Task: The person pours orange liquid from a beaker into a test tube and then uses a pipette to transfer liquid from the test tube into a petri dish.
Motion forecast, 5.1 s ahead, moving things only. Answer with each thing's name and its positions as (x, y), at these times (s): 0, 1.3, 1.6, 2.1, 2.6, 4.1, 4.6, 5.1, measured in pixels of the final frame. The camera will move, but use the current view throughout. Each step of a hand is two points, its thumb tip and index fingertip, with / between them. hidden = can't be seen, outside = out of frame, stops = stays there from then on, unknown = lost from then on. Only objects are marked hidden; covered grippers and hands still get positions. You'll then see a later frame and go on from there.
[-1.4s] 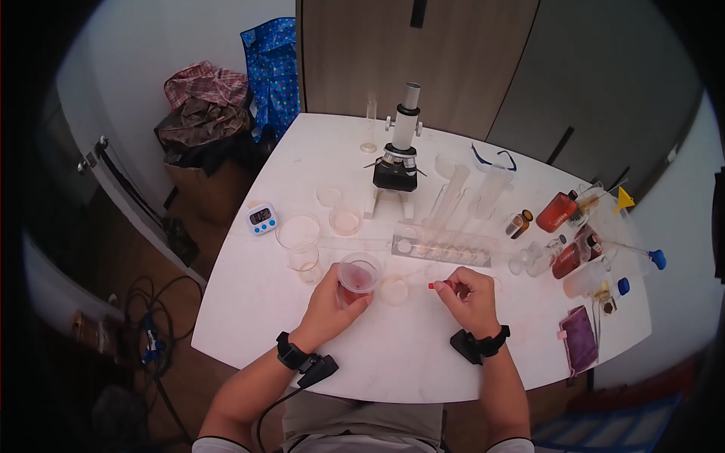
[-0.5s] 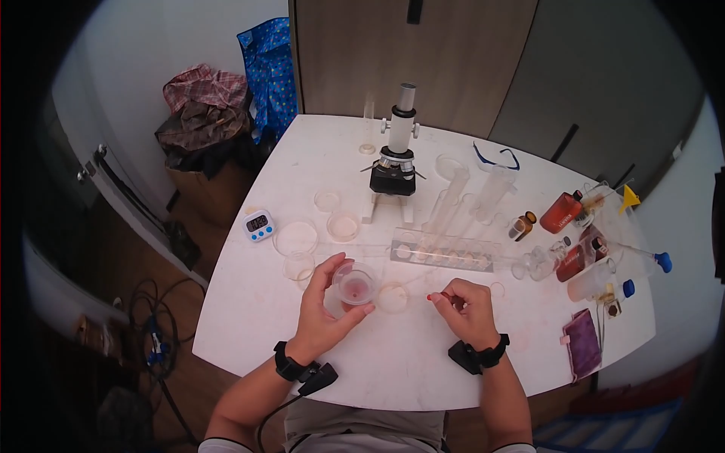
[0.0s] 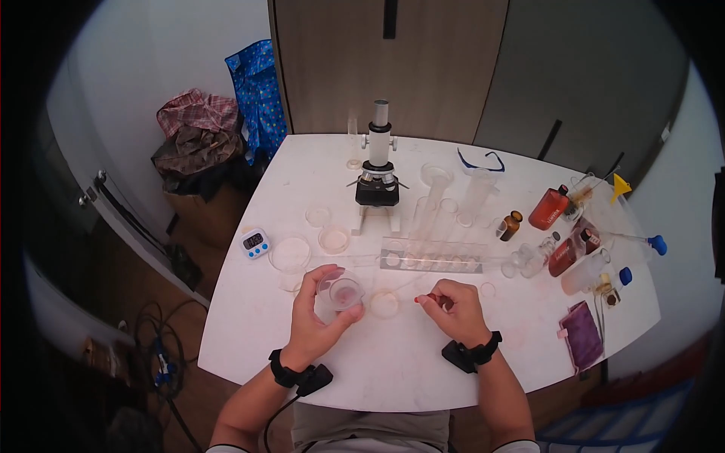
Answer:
clear plastic funnel: (343, 294) (313, 295) (301, 286) (273, 246) (290, 221) (438, 141) (504, 146) (488, 152)
left hand: (360, 310)/(336, 267) (327, 318)/(312, 273) (314, 312)/(298, 268) (268, 260)/(257, 233) (287, 226)/(282, 218) (452, 153)/(424, 129) (523, 163)/(504, 130) (499, 164)/(484, 139)

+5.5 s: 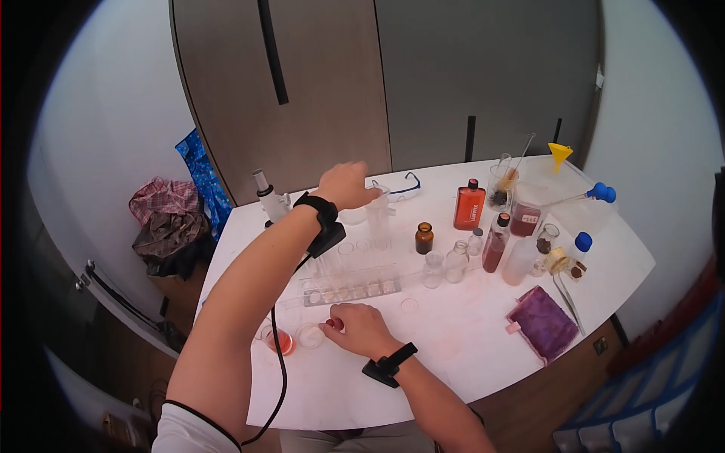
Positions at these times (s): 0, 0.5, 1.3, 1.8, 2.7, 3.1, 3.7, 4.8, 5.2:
empty glass beaker: (243, 329) (243, 329) (243, 329) (243, 329) (243, 329) (243, 329) (243, 329) (237, 325) (235, 314)
glass pipette with red bulb: (328, 323) (323, 326) (328, 324) (327, 322) (329, 320) (325, 323) (324, 322) (307, 337) (299, 351)
left hand: (377, 192)/(360, 180) (219, 283)/(227, 272) (268, 356)/(253, 324) (285, 343)/(280, 326) (284, 349)/(278, 330) (284, 350)/(278, 330) (278, 349)/(265, 320) (235, 334)/(227, 309) (235, 324)/(230, 303)
right hand: (324, 325)/(340, 327) (322, 328)/(340, 328) (330, 322)/(344, 326) (330, 321)/(342, 323) (331, 319)/(344, 324) (328, 320)/(340, 326) (328, 320)/(339, 325) (309, 341)/(322, 343) (301, 357)/(312, 359)

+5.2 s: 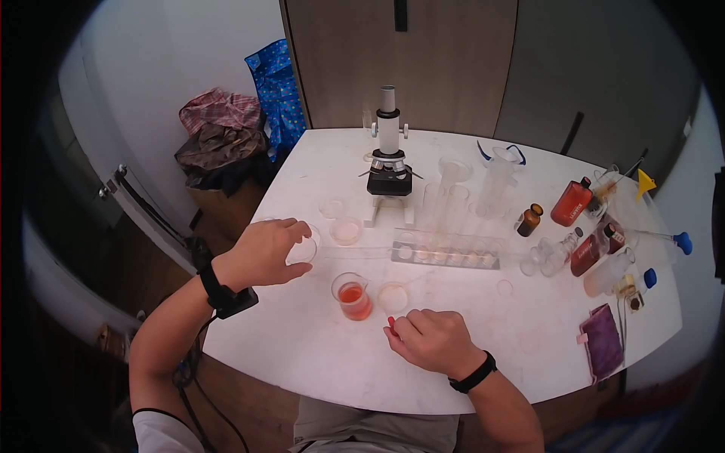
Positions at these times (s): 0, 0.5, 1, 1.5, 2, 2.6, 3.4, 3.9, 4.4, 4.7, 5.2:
empty glass beaker: (300, 254) (403, 248) (435, 261) (436, 263) (435, 263) (440, 264) (433, 267) stops
glass pipette with red bulb: (391, 320) (388, 321) hidden hidden hidden (389, 327) (404, 307) (410, 300) (411, 295) stops
left hand: (305, 269)/(305, 240) (391, 262)/(409, 231) (424, 274)/(437, 247) (430, 274)/(440, 251) (432, 277)/(438, 251) (431, 282)/(432, 255) (289, 307)/(298, 301) (345, 316)/(342, 266) (360, 305)/(359, 283) (353, 305)/(348, 285) (353, 308)/(353, 278)
right hand: (391, 328)/(407, 334) (393, 328)/(405, 333) (405, 326)/(413, 335) (405, 325)/(412, 332) (403, 325)/(412, 331) (407, 325)/(412, 330) (409, 306)/(426, 314) (413, 301)/(433, 309) (418, 298)/(430, 299) (419, 296)/(431, 292) (420, 295)/(436, 301)

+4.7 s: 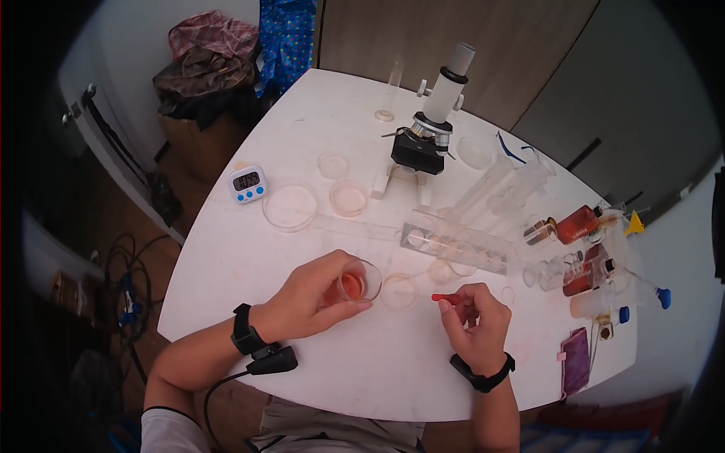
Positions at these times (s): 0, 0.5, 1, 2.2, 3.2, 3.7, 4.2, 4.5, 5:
glass beaker with orange liquid: (352, 282) (360, 281) (367, 275) (360, 281) (353, 278) (359, 288) (357, 282) stops
left hand: (365, 305)/(361, 278) (360, 305)/(364, 268) (372, 304)/(374, 265) (362, 307)/(372, 259) (358, 299)/(359, 257) (361, 305)/(371, 265) (363, 303)/(370, 262) stops
right hand: (442, 302)/(457, 301) (442, 300)/(459, 310) (442, 298)/(456, 297) (437, 300)/(447, 297) (431, 317)/(442, 314) (459, 305)/(469, 302) (452, 304)/(462, 302) (448, 305)/(459, 304) (440, 307)/(449, 307)

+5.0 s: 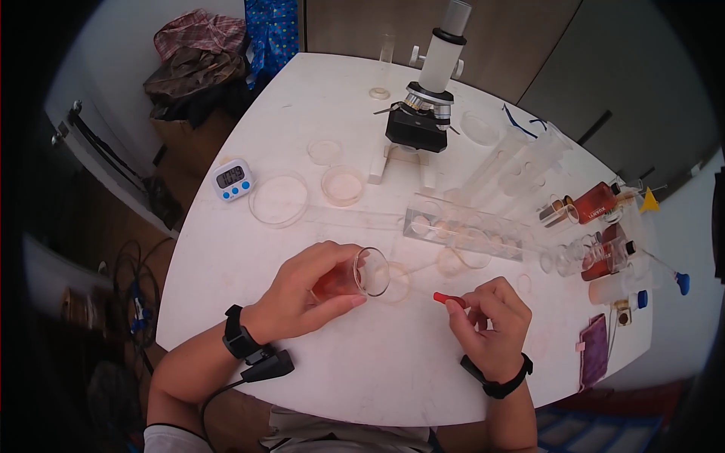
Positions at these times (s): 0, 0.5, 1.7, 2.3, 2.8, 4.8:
glass beaker with orange liquid: (355, 274) (355, 275) (367, 284) (373, 286) (376, 284) (378, 282)
left hand: (359, 302)/(363, 254) (359, 302)/(363, 255) (360, 308)/(369, 265) (365, 309)/(382, 269) stops
right hand: (448, 305)/(459, 305) (452, 304)/(463, 306) (450, 307)/(458, 295) (443, 307)/(456, 293) (443, 308)/(454, 296) (436, 313)/(447, 302)

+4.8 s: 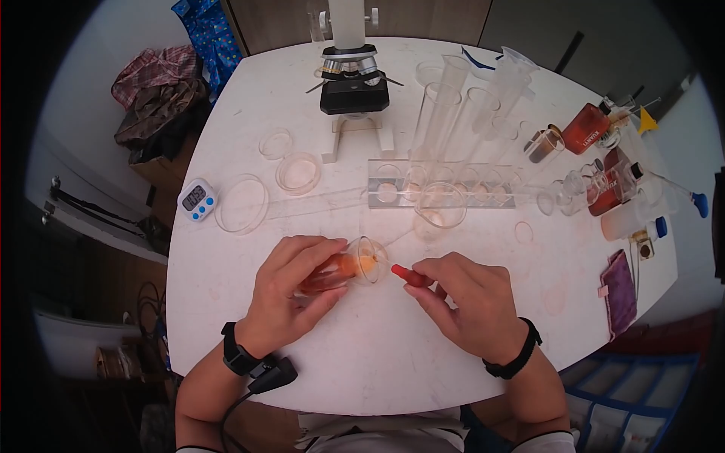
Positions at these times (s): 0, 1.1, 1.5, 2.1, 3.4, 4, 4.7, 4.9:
right hand: (410, 289)/(419, 275) (407, 295)/(416, 279) (407, 297)/(417, 281) (406, 299)/(416, 282) (404, 304)/(415, 289) (403, 304)/(414, 289) (406, 302)/(417, 285) (407, 301)/(419, 284)

